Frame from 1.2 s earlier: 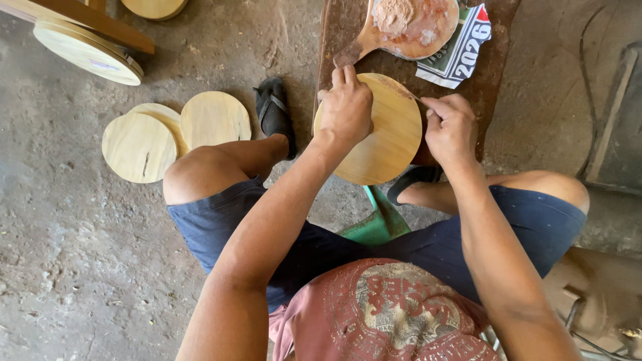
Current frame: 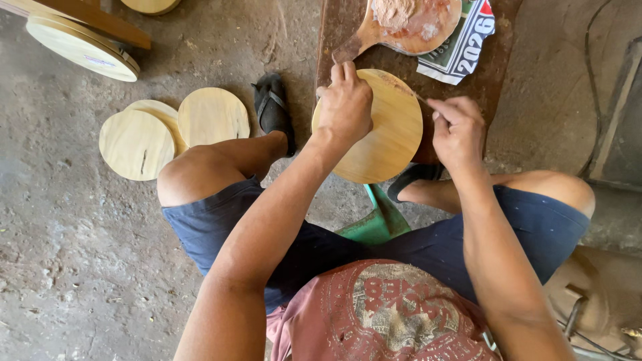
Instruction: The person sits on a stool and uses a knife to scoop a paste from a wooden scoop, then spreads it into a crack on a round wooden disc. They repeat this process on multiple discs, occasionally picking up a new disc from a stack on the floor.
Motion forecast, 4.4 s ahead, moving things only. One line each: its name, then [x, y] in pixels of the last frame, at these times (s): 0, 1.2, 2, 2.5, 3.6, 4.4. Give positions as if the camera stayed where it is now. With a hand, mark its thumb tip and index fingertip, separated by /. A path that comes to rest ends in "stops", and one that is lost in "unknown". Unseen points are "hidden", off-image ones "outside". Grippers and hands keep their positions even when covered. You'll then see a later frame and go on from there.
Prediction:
small knife: [423, 101] [416, 100] [409, 92] [411, 94] [416, 98] [411, 105]
right hand: [436, 112]/[427, 101] [430, 116]/[422, 102] [423, 103]/[414, 91] [424, 108]/[414, 93] [428, 112]/[421, 99] [425, 116]/[417, 104]

